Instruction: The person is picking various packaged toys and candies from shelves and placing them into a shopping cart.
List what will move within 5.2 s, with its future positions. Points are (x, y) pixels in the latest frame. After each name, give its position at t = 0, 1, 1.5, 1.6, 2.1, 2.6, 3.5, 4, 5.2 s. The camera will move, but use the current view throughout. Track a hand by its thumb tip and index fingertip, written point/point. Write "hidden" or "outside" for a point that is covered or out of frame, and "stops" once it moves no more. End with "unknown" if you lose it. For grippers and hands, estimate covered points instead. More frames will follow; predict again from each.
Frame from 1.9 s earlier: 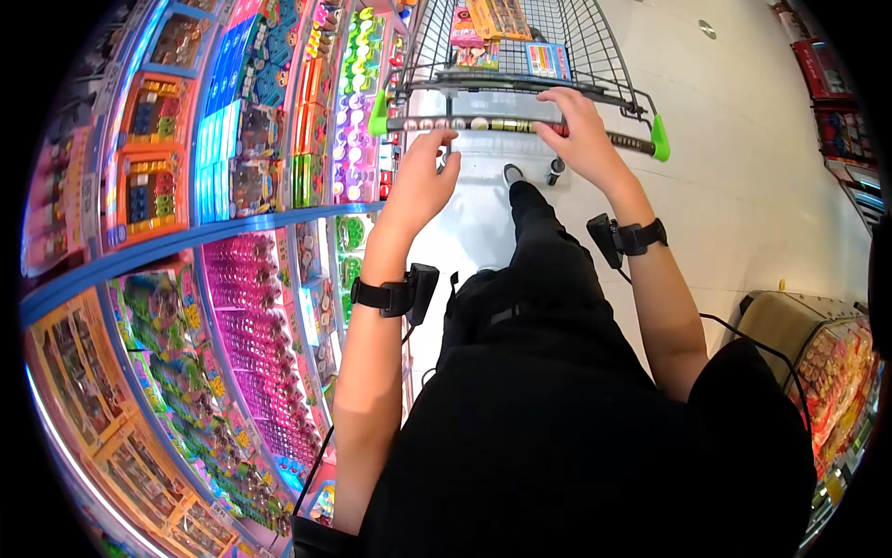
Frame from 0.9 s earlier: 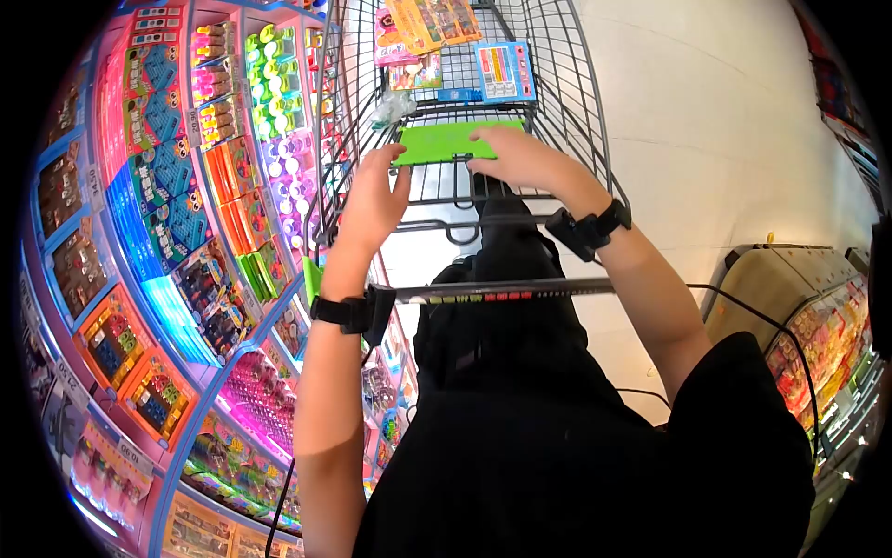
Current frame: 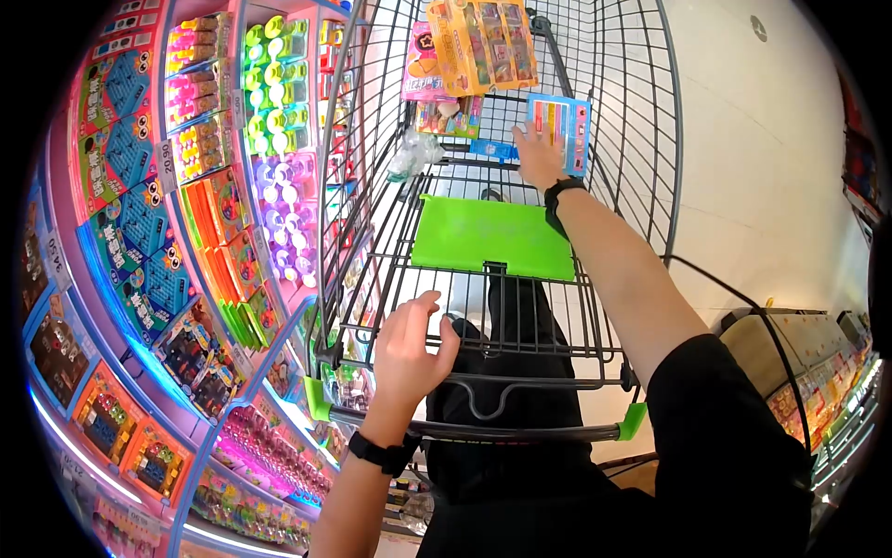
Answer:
blue marshmallow candy box: (559, 134) (546, 108) (558, 115) (549, 118) (549, 118) (549, 118) (549, 118) (554, 123) (560, 153)
orange toy box: (482, 45) (482, 45) (482, 45) (482, 45) (531, 59) (546, 67) (527, 62) stops
right hand: (526, 154)/(516, 130) (570, 125)/(577, 112) (501, 100)/(528, 80) (497, 67)/(520, 73) (559, 99)/(553, 94) (547, 105)/(530, 106) (492, 154)/(491, 150) (504, 140)/(505, 134) (575, 141)/(551, 129)

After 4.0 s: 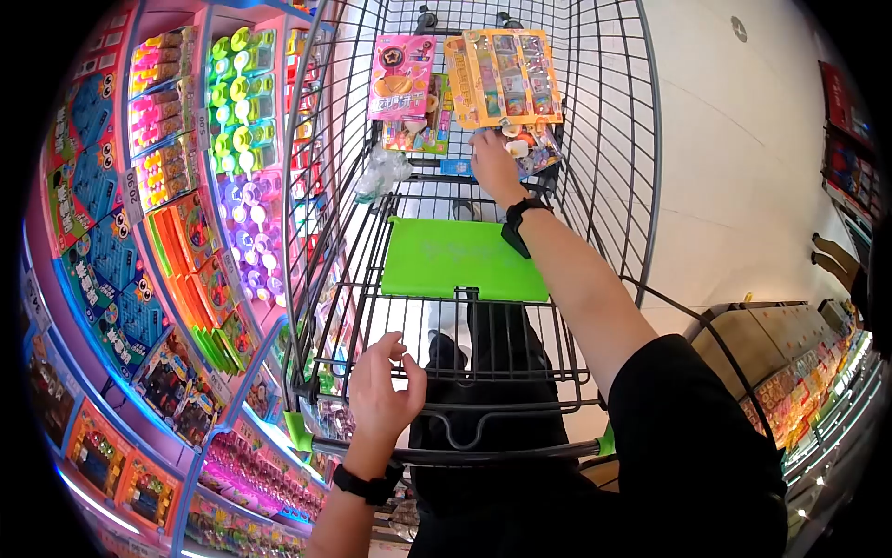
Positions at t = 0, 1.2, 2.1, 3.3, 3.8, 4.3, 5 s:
blue marshmallow candy box: (524, 148) (522, 229) outside outside outside outside outside
left hand: (403, 358)/(397, 337) (403, 354)/(398, 336) (290, 396)/(290, 365) outside/(428, 551) outside/(432, 553) outside outside
right hand: (473, 155)/(475, 148) (546, 161)/(521, 148) (416, 274)/(380, 279) (401, 557)/(389, 544) outside/(398, 551) outside outside

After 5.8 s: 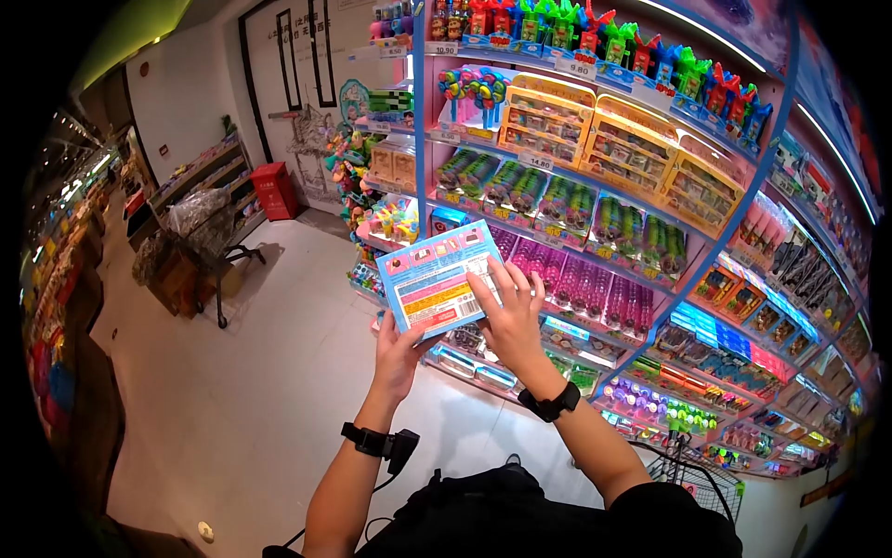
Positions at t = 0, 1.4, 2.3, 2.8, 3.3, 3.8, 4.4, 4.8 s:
blue marshmallow candy box: (443, 280) (470, 287) (481, 345) (512, 433) (555, 440) (561, 440) (554, 420) (569, 414)
left hand: (419, 324)/(412, 300) (421, 277)/(422, 266) (442, 331)/(435, 321) (483, 418)/(477, 412) (532, 427)/(523, 417) (537, 428)/(528, 418) (542, 406)/(537, 402) (556, 402)/(554, 398)
right hand: (487, 315)/(473, 276) (517, 299)/(519, 283) (519, 349)/(520, 341) (538, 438)/(541, 436) (583, 448)/(580, 445) (586, 449)/(583, 446) (571, 427)/(571, 427) (584, 423)/(585, 423)

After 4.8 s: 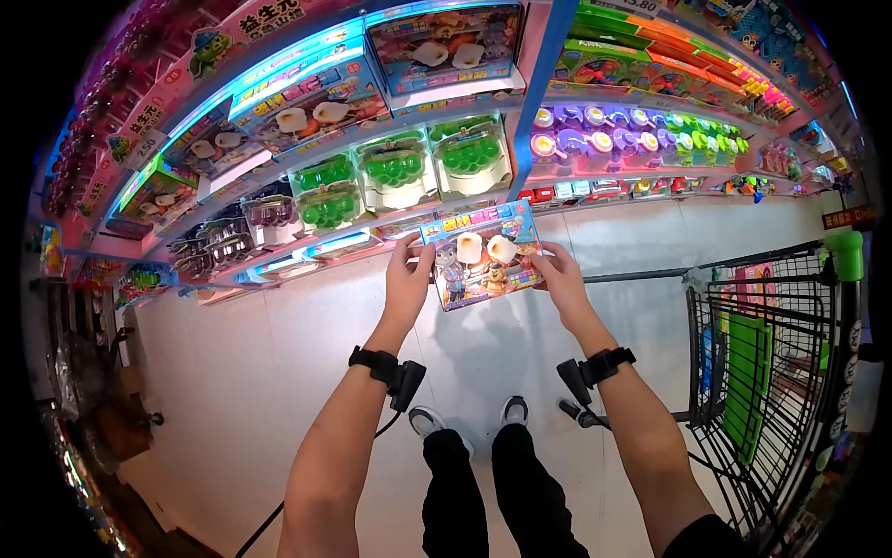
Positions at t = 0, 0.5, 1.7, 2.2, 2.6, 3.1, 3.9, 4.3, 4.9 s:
blue marshmallow candy box: (484, 254) (481, 235) (534, 174) (458, 80) (496, 151) (443, 222) (430, 249) (432, 250) (443, 250)
blue marshmallow candy box: (446, 49) (446, 49) (446, 49) (446, 49) (446, 49) (446, 49) (425, 59) (436, 73) (436, 69)
left hand: (432, 249)/(424, 237) (421, 227)/(412, 212) (388, 82)/(368, 26) (369, 90)/(368, 23) (367, 92)/(357, 30) (381, 218)/(379, 196) (368, 235)/(383, 237) (372, 233)/(385, 235) (382, 218)/(386, 205)
right hand: (532, 256)/(534, 246) (534, 238)/(536, 225) (567, 194)/(581, 154) (532, 95)/(531, 40) (537, 179)/(550, 126) (482, 223)/(478, 165) (442, 67)/(414, 26) (441, 81)/(415, 42) (478, 68)/(461, 6)

